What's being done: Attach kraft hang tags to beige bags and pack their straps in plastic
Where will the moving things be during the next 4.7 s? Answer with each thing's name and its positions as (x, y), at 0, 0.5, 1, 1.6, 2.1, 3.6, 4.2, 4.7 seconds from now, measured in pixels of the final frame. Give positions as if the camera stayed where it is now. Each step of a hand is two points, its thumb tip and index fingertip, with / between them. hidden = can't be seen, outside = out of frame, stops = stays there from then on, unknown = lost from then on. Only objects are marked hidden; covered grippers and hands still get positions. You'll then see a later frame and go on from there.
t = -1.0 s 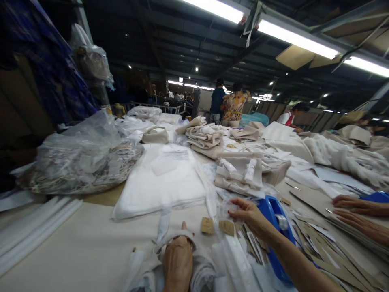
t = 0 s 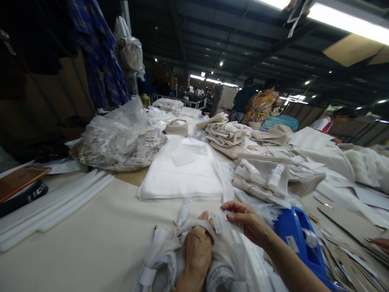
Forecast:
kraft hang tag with white label: (220, 220) hidden hidden (216, 221) hidden (247, 225) (238, 211) (235, 219)
beige bag with wrapped straps: (193, 261) (193, 262) (192, 256) (194, 257) (194, 258) (199, 255) stops
left hand: (204, 225)/(207, 217) (203, 233)/(208, 240) (204, 231)/(209, 240) (210, 221)/(214, 222) (215, 220)/(219, 227) (213, 224)/(213, 224) (210, 219)/(217, 229) (208, 221)/(212, 231)
right hand: (229, 218)/(224, 209) (246, 228)/(245, 228) (214, 228)/(213, 228) (224, 218)/(224, 225) (220, 223)/(218, 230) (247, 224)/(240, 217) (244, 218)/(234, 216) (244, 214)/(234, 224)

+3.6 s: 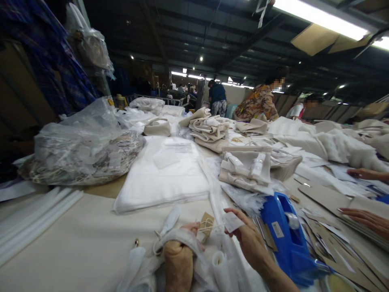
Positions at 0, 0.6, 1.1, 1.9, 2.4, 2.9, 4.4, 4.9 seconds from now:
kraft hang tag with white label: (232, 221) (221, 209) (219, 218) hidden hidden hidden hidden hidden
kraft hang tag with string: (207, 223) (207, 223) (207, 223) (206, 229) (206, 232) hidden hidden hidden
beige bag with wrapped straps: (182, 266) (179, 265) (179, 265) (176, 267) (180, 270) (176, 273) (181, 263) (176, 266)
left hand: (195, 228)/(197, 227) (191, 223)/(201, 232) (190, 226)/(195, 236) (193, 227)/(197, 235) (184, 235)/(191, 232) (188, 242)/(197, 247) (184, 230)/(187, 244) unknown
right hand: (232, 221)/(225, 213) (227, 215)/(218, 215) (227, 211)/(219, 223) (199, 238)/(205, 236) (206, 229)/(214, 230) (198, 245)/(193, 232) (206, 242)/(200, 242) (210, 245)/(200, 240)

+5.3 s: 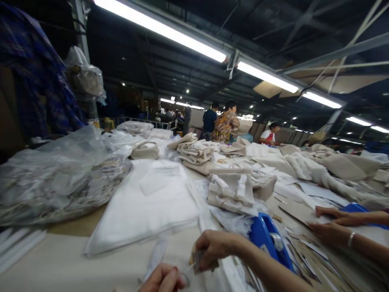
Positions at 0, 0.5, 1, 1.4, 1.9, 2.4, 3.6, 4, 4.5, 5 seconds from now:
kraft hang tag with white label: (201, 260) outside outside (190, 285) (189, 279) (190, 272) (180, 275) hidden hidden hidden
kraft hang tag with string: hidden (195, 253) (195, 253) (195, 253) (195, 253) (195, 253) (192, 261) (192, 256) (196, 245) (195, 255)
right hand: (205, 272)/(203, 266) outside outside (191, 279)/(198, 284) (187, 262)/(196, 275) (194, 267)/(198, 279) (193, 273)/(189, 262) (194, 253)/(192, 268) (201, 246)/(199, 253) outside

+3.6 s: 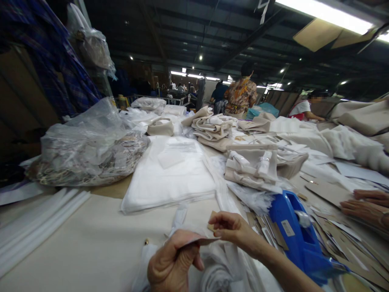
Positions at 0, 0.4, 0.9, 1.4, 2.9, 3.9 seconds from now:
kraft hang tag with string: (211, 227) (211, 223) (213, 215) (219, 231) stops
left hand: (198, 242)/(203, 242) (199, 238)/(200, 220) (199, 239)/(205, 224) (198, 231)/(198, 217) (188, 244)/(191, 243) (193, 240)/(196, 245)
right hand: (214, 238)/(209, 228) (214, 222)/(212, 233) (219, 216)/(218, 221) outside outside (244, 235)/(241, 242)

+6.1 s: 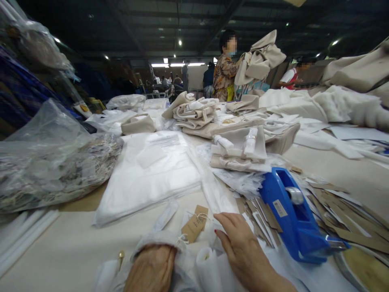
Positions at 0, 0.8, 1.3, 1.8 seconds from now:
kraft hang tag with white label: hidden (316, 208) (377, 170) hidden
right hand: (221, 232)/(211, 219) (322, 198)/(311, 183) (362, 161)/(369, 160) (276, 276)/(264, 257)

